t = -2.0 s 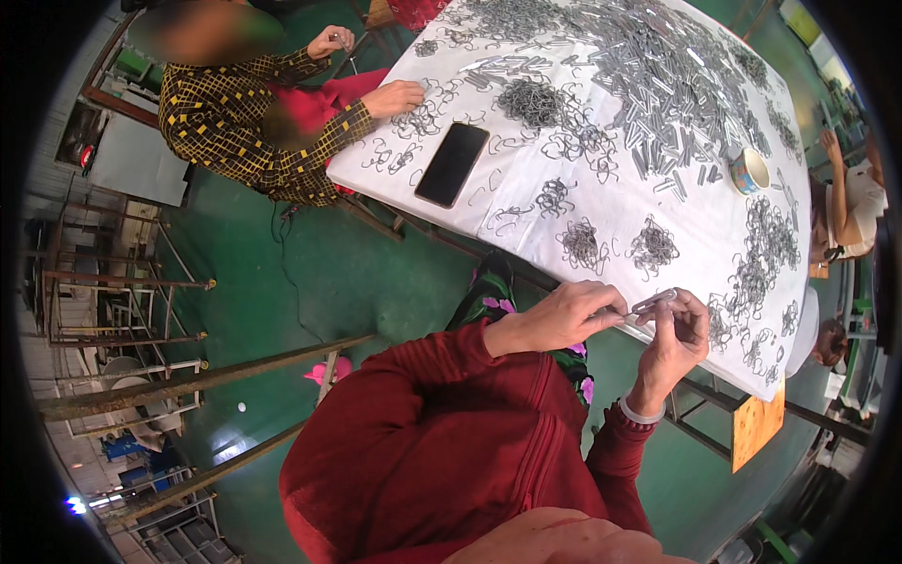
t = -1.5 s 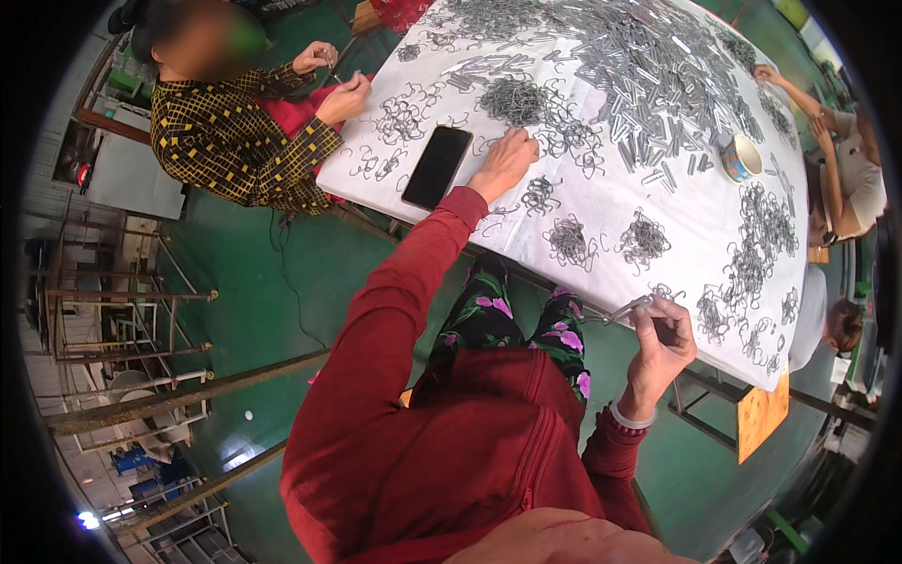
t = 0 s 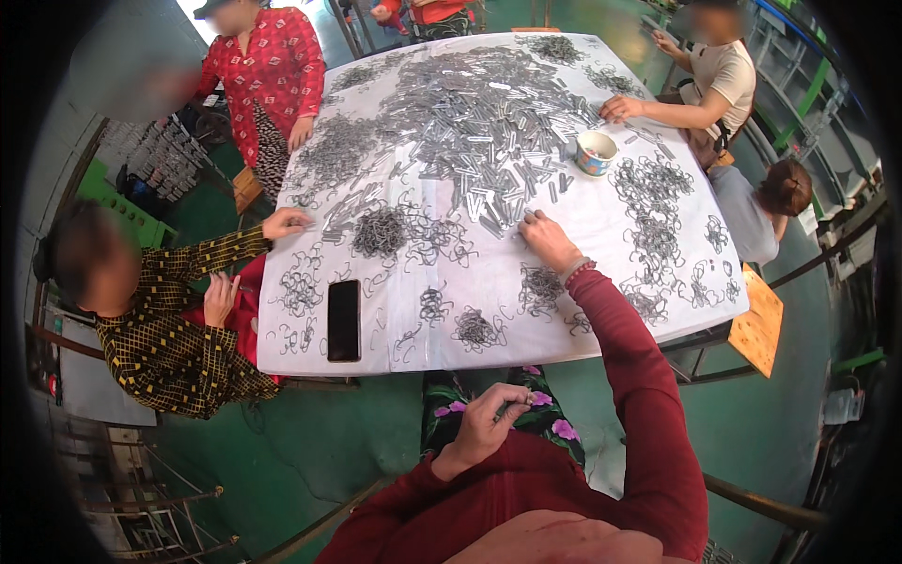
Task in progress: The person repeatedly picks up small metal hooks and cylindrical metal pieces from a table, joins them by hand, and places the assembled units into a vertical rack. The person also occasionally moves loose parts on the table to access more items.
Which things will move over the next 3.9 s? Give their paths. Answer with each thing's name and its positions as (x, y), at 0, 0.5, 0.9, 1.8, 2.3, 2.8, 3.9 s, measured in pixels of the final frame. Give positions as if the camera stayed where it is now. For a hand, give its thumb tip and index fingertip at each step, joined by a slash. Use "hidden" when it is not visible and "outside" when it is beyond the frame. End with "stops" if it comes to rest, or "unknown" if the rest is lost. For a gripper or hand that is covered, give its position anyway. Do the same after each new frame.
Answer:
chain of metal plates and hooks: (527, 400) (522, 380) (532, 374) (524, 372) (520, 381) (529, 375) (532, 366)
left hand: (522, 402)/(520, 398) (520, 383)/(520, 380) (524, 389)/(519, 381) (408, 264)/(405, 264) (505, 378)/(505, 370) (519, 379)/(518, 376) (522, 381)/(518, 373)
right hand: (534, 235)/(526, 228) (536, 344)/(538, 324) (537, 366)/(541, 349) (529, 380)/(533, 363) (528, 385)/(531, 372) (547, 375)/(560, 340) (540, 361)/(539, 332)

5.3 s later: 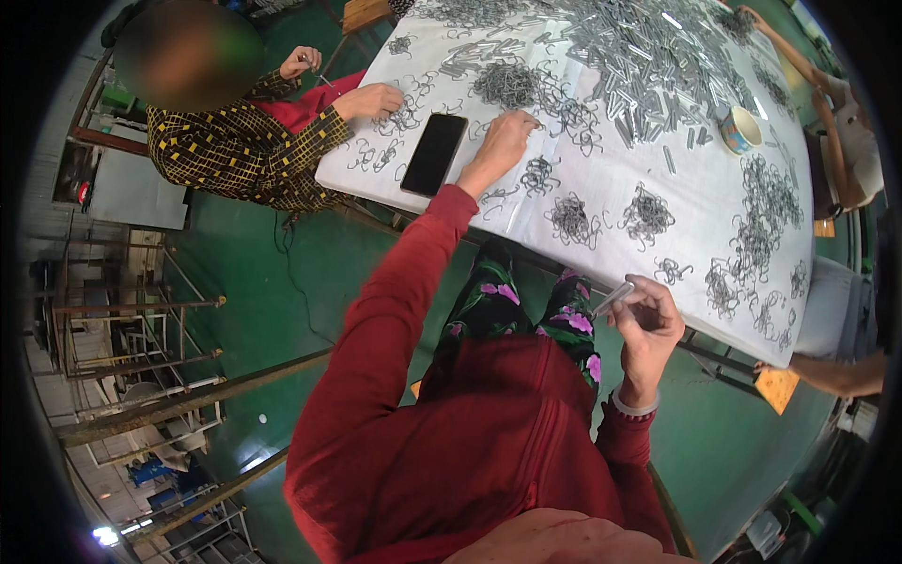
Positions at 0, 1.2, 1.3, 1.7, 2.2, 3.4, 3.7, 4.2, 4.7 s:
chain of metal plates and hooks: (610, 300) (600, 283) (602, 298) (599, 281) (609, 275) (593, 284) (597, 280) (576, 282) (576, 280)
slotted metal plate: (668, 159) (668, 159) (673, 159) (639, 212) (614, 257) hidden hidden hidden hidden
left hand: (531, 125)/(531, 123) (595, 285)/(594, 284) (598, 298)/(597, 293) (593, 284)/(592, 275) (592, 274)/(592, 261) (589, 277)/(591, 268) (590, 275)/(591, 267) (575, 281)/(578, 276) (569, 280)/(571, 275)
right hand: (614, 307)/(627, 280) (673, 182)/(675, 178) (675, 167)/(678, 161) (645, 227)/(647, 196) (622, 278)/(634, 261) (597, 290)/(621, 263) (602, 291)/(628, 264) (638, 103)/(642, 109) (673, 101)/(669, 100)

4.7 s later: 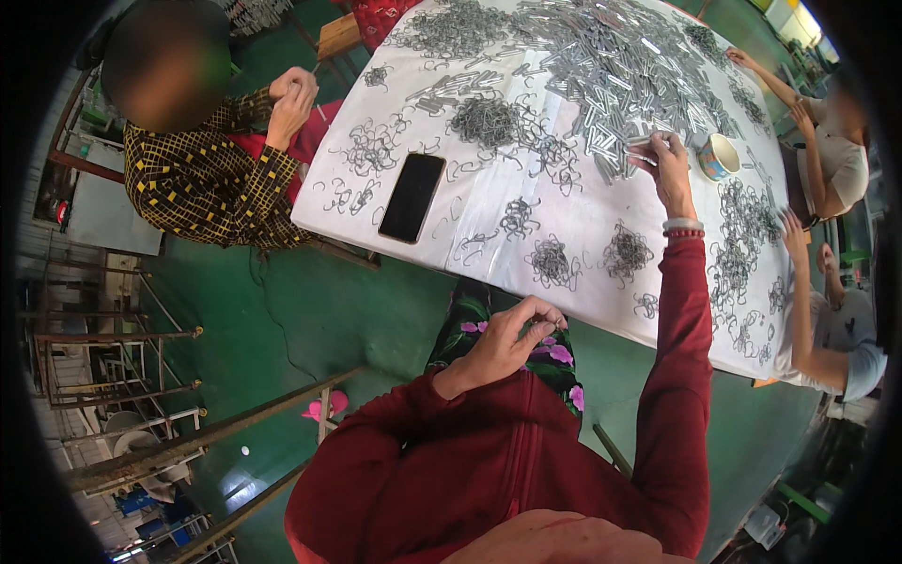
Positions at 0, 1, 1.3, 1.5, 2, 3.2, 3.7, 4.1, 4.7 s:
chain of metal plates and hooks: (558, 326) (575, 314) (572, 311) (566, 312) (572, 317) (552, 333) (555, 327) (572, 320) (565, 297)
left hand: (551, 326)/(553, 321) (567, 320)/(563, 309) (556, 313)/(558, 296) (526, 210)/(529, 201) (537, 134)/(531, 134) (550, 141)/(550, 139) (536, 132)/(534, 128) (574, 313)/(576, 298) (561, 299)/(560, 289)
right hand: (653, 134)/(649, 133) (588, 310)/(601, 277) (584, 313)/(595, 298) (571, 318)/(581, 307) (575, 321)/(590, 301) (556, 337)/(563, 325) (561, 330)/(566, 317) (579, 320)/(589, 294) (599, 294)/(622, 253)

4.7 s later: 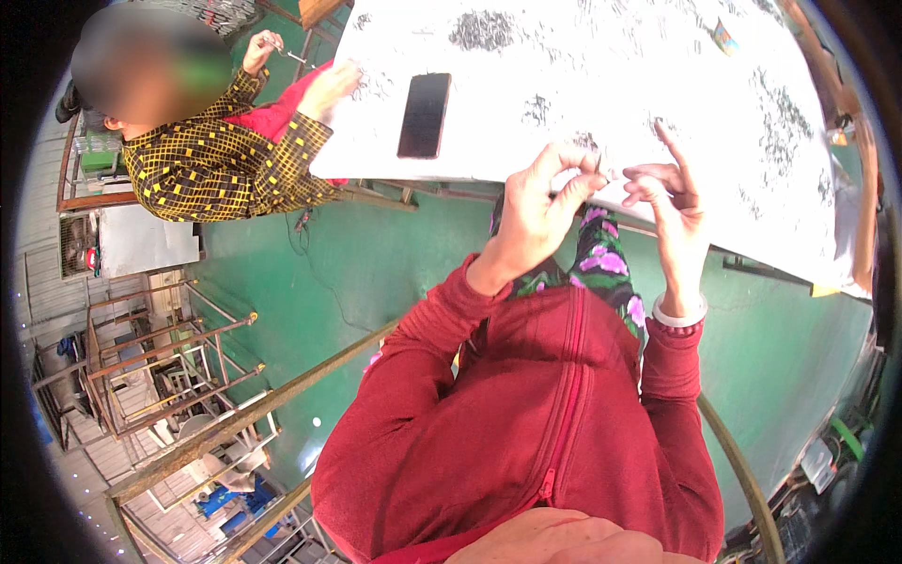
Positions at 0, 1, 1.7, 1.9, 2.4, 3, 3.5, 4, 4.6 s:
chain of metal plates and hooks: (598, 175) (604, 191) (620, 190) (619, 192) (609, 190) (627, 219) (814, 404) hidden outside
left hand: (594, 177)/(591, 166) (604, 201)/(595, 192) (572, 83)/(574, 76) (566, 47)/(566, 48) (567, 39)/(565, 36) (656, 197)/(651, 179) (819, 353)/(861, 339) (692, 275)/(694, 272) (681, 248)/(690, 248)
right hand: (638, 172)/(653, 124) (638, 145)/(635, 131) (628, 201)/(630, 175) (622, 203)/(622, 180) (614, 197)/(616, 168) (649, 207)/(666, 174) (835, 394)/(855, 406) unknown

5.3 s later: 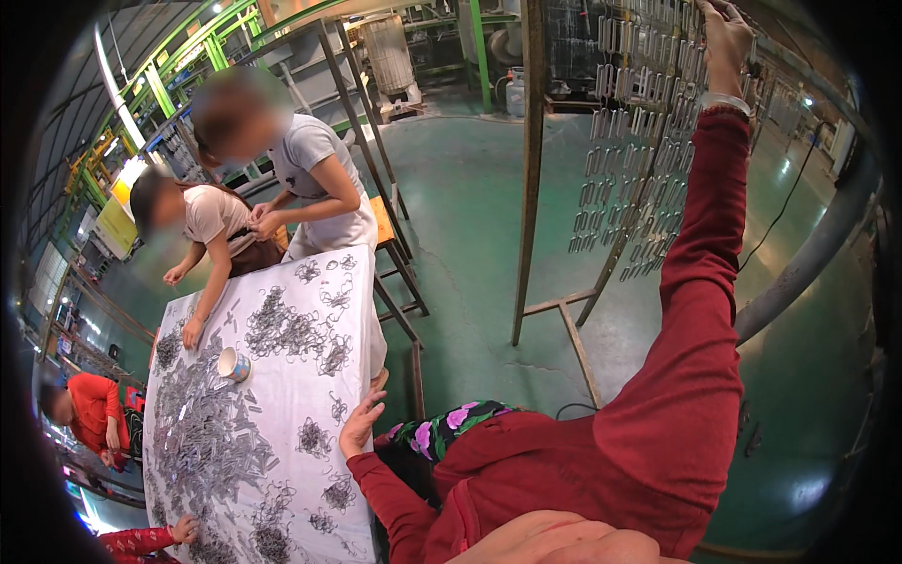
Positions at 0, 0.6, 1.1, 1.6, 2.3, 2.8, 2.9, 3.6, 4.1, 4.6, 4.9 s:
short chain of metal plates and hooks: hidden hidden hidden hidden hidden (299, 490) (306, 491) (321, 493) (306, 465) (295, 456) (304, 460)
left hand: (382, 406)/(384, 394) (415, 441)/(414, 427) (360, 528)/(357, 522) (267, 488)/(265, 486) (290, 520)/(290, 521) (299, 498)/(297, 499) (305, 498)/(302, 500) (325, 496)/(320, 496) (318, 473)/(315, 473) (278, 496)/(277, 497) (274, 499)/(274, 499)
right hand: outside (614, 316)/(590, 335) (347, 377)/(371, 391) (295, 395)/(319, 420) (282, 467)/(282, 469) (306, 487)/(299, 488) (313, 489)/(302, 489) (285, 459)/(282, 458) (304, 461)/(290, 458) (301, 457)/(288, 450) (308, 458)/(294, 452)

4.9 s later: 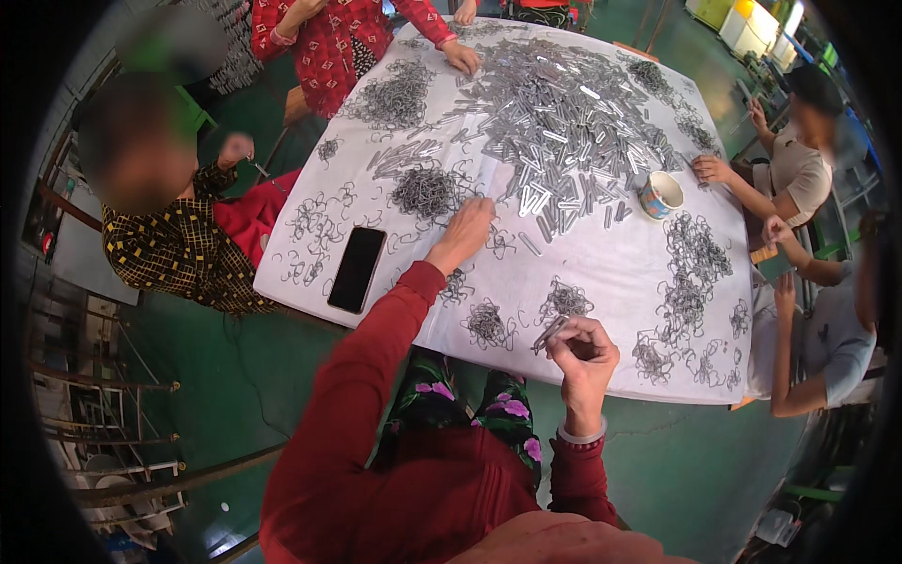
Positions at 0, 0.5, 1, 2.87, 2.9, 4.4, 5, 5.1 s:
short chain of metal plates and hooks: (548, 336) (534, 387) (552, 399) (546, 404) (544, 406) (539, 370) (535, 392) (527, 398)
left hand: (489, 216)/(489, 215) (521, 368)/(526, 363) (487, 335)/(491, 329) (527, 414)/(524, 404) (527, 414)/(524, 404) (517, 388)/(515, 379) (479, 300)/(477, 288) (467, 261)/(465, 254)
right hand: (550, 341)/(562, 324) (539, 392)/(552, 372) (552, 406)/(572, 389) (537, 410)/(568, 383) (538, 410)/(570, 383) (546, 370)/(555, 354) (530, 398)/(542, 386) (526, 404)/(535, 392)

